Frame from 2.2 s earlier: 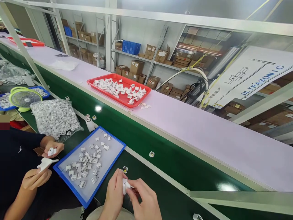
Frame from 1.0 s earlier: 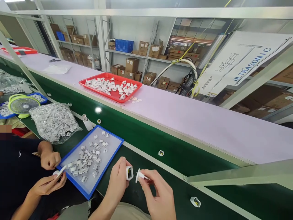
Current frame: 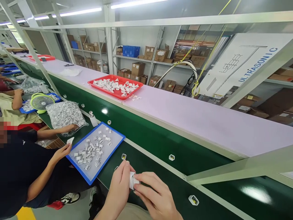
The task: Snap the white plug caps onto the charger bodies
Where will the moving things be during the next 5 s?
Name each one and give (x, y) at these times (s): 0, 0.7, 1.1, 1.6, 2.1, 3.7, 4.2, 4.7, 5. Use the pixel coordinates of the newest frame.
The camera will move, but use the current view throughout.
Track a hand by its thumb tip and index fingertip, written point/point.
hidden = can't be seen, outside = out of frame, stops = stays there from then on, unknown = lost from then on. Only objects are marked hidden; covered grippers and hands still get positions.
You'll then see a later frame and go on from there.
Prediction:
white charger body: (131, 180) (136, 177) (135, 177) (136, 179) (138, 178) hidden hidden hidden hidden
white two-pin plug cap: (135, 180) (140, 179) (140, 177) (140, 180) (141, 179) hidden hidden hidden hidden
white charger body: (172, 157) (172, 157) (172, 157) (172, 157) (172, 157) hidden hidden (151, 177) (128, 160)
left hand: (129, 160)/(132, 175) (133, 163)/(137, 174) (132, 166)/(138, 174) (132, 168)/(137, 177) (138, 170)/(137, 177) unknown
right hand: (140, 189)/(132, 187) (146, 182)/(139, 178) (145, 181)/(138, 175) (143, 181)/(136, 178) (141, 180)/(139, 180) unknown

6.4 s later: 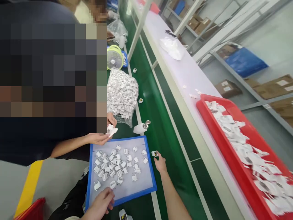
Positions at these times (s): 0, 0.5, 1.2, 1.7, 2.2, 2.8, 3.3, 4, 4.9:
white charger body: (154, 153) (154, 184) outside outside outside outside hidden hidden hidden
white two-pin plug cap: hidden hidden hidden hidden hidden (108, 196) outside hidden hidden
left hand: (116, 192)/(111, 198) (118, 188)/(115, 196) (106, 189)/(104, 203) outside (85, 191)/(80, 203) (103, 204)/(101, 207) outside unknown
right hand: (153, 154)/(155, 153) (147, 175)/(149, 173) (128, 169)/(129, 167) (130, 205)/(130, 201) (99, 197)/(103, 190) (105, 192)/(106, 188) outside unknown

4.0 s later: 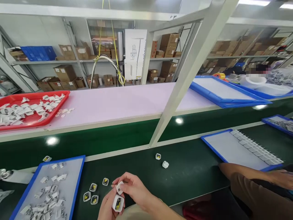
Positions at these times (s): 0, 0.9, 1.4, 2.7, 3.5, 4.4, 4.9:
white charger body: (118, 203) (121, 201) (119, 194) (112, 195) (115, 195) stops
white two-pin plug cap: (120, 188) (124, 187) (124, 188) (117, 192) (120, 192) stops
left hand: (117, 185)/(123, 197) (120, 183)/(125, 186) (115, 179)/(120, 185) (108, 185)/(113, 188) (110, 186)/(115, 189) (108, 189)/(113, 190) (109, 189)/(114, 190)
right hand: (117, 186)/(119, 185) (125, 194)/(121, 175) (122, 194)/(123, 186) (118, 192)/(118, 197) (120, 190)/(120, 196) (120, 191)/(118, 195) (120, 193)/(119, 200)

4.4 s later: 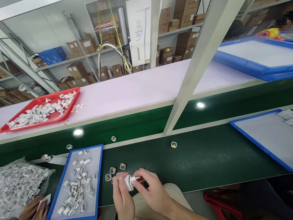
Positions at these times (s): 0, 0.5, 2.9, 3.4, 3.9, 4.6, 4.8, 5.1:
white charger body: (114, 139) (114, 139) (132, 131) (65, 195) outside (29, 189) (29, 192) (32, 196)
white two-pin plug cap: hidden hidden hidden hidden hidden (56, 175) (62, 177) (64, 177)
right hand: (132, 179)/(131, 182) (132, 181)/(132, 186) (130, 128)/(132, 126) (93, 189)/(86, 183) (84, 174)/(86, 171) (49, 177)/(58, 172) (55, 179)/(63, 176) (58, 180)/(65, 177)

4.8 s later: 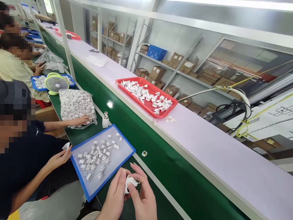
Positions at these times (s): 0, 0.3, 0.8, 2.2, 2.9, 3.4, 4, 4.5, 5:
white charger body: (128, 185) (134, 199) (129, 201) (133, 201) (136, 200) (138, 204) (136, 213) outside outside
white two-pin plug cap: (132, 183) (142, 196) (134, 196) (142, 204) (147, 198) (146, 202) outside outside outside
left hand: (126, 169)/(132, 178) (136, 175)/(139, 190) (133, 176)/(131, 191) (136, 175)/(135, 195) (136, 175)/(137, 195) (140, 179)/(138, 200) (136, 191)/(139, 208) (156, 218)/outside outside
right hand: (130, 180)/(127, 177) (140, 195)/(138, 191) (133, 194)/(130, 197) (148, 208)/(139, 200) (147, 202)/(145, 192) (146, 202)/(143, 196) unknown

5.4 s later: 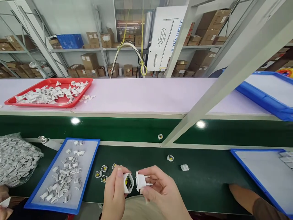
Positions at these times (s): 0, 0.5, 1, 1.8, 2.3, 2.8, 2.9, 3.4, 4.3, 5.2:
white charger body: (128, 183) (135, 176) (139, 177) (139, 183) (135, 182) (133, 189) (129, 190) (105, 189) (94, 181) (159, 181)
white two-pin plug cap: (141, 181) (140, 174) (144, 175) (144, 182) (139, 178) (137, 186) (133, 187) (109, 187) (97, 178) (164, 180)
left hand: (121, 166)/(130, 180) (131, 161)/(138, 172) (135, 162)/(142, 174) (134, 168)/(141, 178) (129, 168)/(136, 177) (127, 173)/(135, 185) (124, 173)/(131, 186) (102, 171)/(110, 187) (91, 166)/(98, 180) (156, 173)/(154, 175)
right hand: (138, 184)/(137, 178) (140, 170)/(141, 176) (145, 169)/(146, 179) (141, 178)/(140, 183) (137, 176)/(137, 182) (136, 180)/(137, 190) (133, 180)/(134, 191) (111, 178)/(112, 192) (94, 173)/(95, 184) (164, 173)/(164, 182)

